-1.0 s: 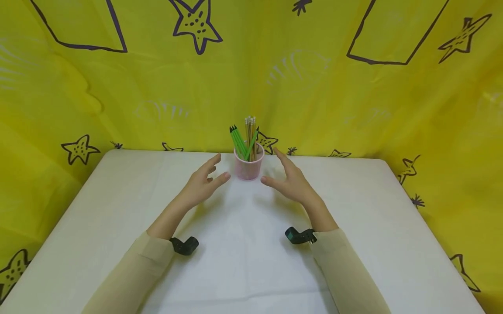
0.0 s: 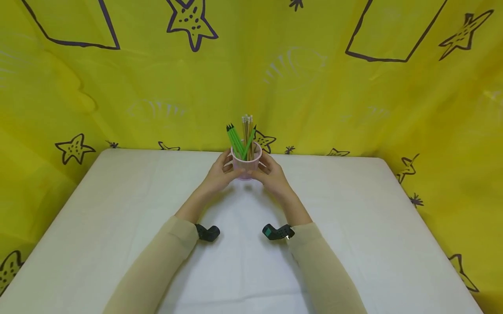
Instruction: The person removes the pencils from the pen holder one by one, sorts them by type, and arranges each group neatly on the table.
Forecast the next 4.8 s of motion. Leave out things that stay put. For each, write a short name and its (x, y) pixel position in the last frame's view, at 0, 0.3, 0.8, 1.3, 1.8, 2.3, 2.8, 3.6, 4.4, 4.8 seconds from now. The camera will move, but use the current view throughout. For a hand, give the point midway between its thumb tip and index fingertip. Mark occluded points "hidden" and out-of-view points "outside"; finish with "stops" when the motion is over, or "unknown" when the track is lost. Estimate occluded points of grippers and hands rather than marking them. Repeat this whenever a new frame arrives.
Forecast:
pink pen holder with pencils: (246, 162) (246, 163) (245, 170) (241, 176) (240, 185) (240, 196) (240, 203) stops
yellow pencil with eraser: hidden hidden hidden hidden hidden hidden hidden (252, 180) (260, 177) (265, 173)
left hand: (240, 158) (243, 158) (241, 166) (238, 172) (237, 180) (235, 192) (237, 199) stops
right hand: (256, 160) (256, 159) (257, 166) (256, 173) (257, 182) (257, 193) (260, 198) (255, 182) (264, 175) (269, 170)

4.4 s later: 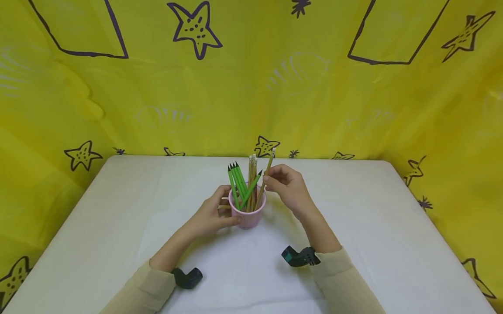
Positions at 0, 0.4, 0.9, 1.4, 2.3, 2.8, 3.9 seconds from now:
yellow pencil with eraser: (265, 181) (270, 176) (275, 172) (285, 165) (295, 166) (290, 170) (283, 186)
right hand: (268, 178) (274, 174) (282, 169) (291, 163) (302, 159) (295, 165) (286, 176)

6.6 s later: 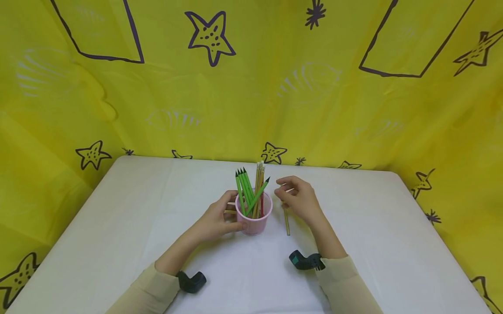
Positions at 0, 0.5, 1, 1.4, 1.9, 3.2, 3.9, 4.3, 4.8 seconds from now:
red striped pencil with eraser: hidden hidden (262, 190) (264, 190) (264, 189) (283, 181) (300, 171) (306, 169) (308, 171)
right hand: (280, 187) (261, 192) (265, 187) (266, 189) (265, 188) (289, 177) (307, 166) (312, 164) (313, 166)

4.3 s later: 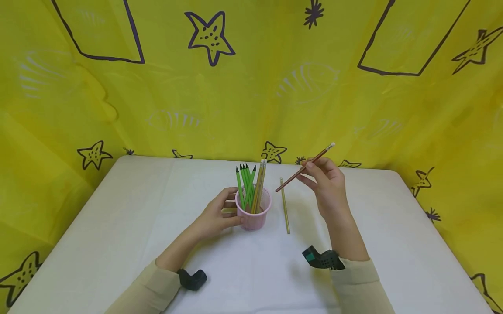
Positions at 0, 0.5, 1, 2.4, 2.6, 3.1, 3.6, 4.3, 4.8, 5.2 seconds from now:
red striped pencil with eraser: (305, 167) (307, 169) (307, 174) (302, 190) (302, 192) (299, 198) (298, 202) (296, 206) (294, 206) (291, 208)
right hand: (311, 163) (313, 164) (312, 168) (306, 179) (306, 180) (301, 185) (299, 188) (296, 192) stops

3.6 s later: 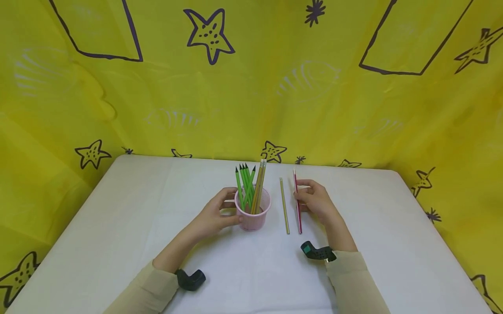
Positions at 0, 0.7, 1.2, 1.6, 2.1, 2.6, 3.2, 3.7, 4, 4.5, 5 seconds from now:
red striped pencil with eraser: (298, 202) (296, 206) (294, 207) (291, 208) stops
yellow pencil with eraser: hidden hidden hidden hidden hidden hidden (261, 187) (267, 188) (269, 186) stops
right hand: (299, 188) (296, 192) (296, 194) (295, 195) (293, 189) (279, 183) (266, 186) (269, 188) (271, 186) (274, 184) (277, 182)

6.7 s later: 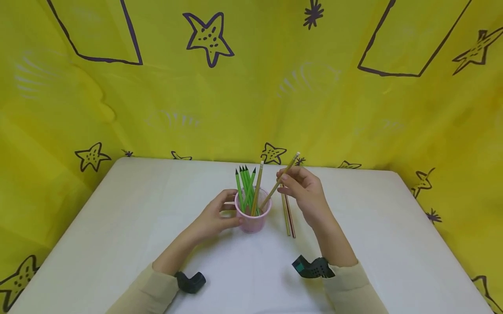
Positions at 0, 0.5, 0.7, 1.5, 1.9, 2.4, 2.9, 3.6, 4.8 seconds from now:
yellow pencil with eraser: (279, 181) (284, 179) (287, 177) (290, 176) (293, 175) (307, 170) (302, 175) (302, 178) (306, 179)
right hand: (285, 175) (293, 174) (295, 173) (295, 171) (298, 169) (311, 162) (307, 166) stops

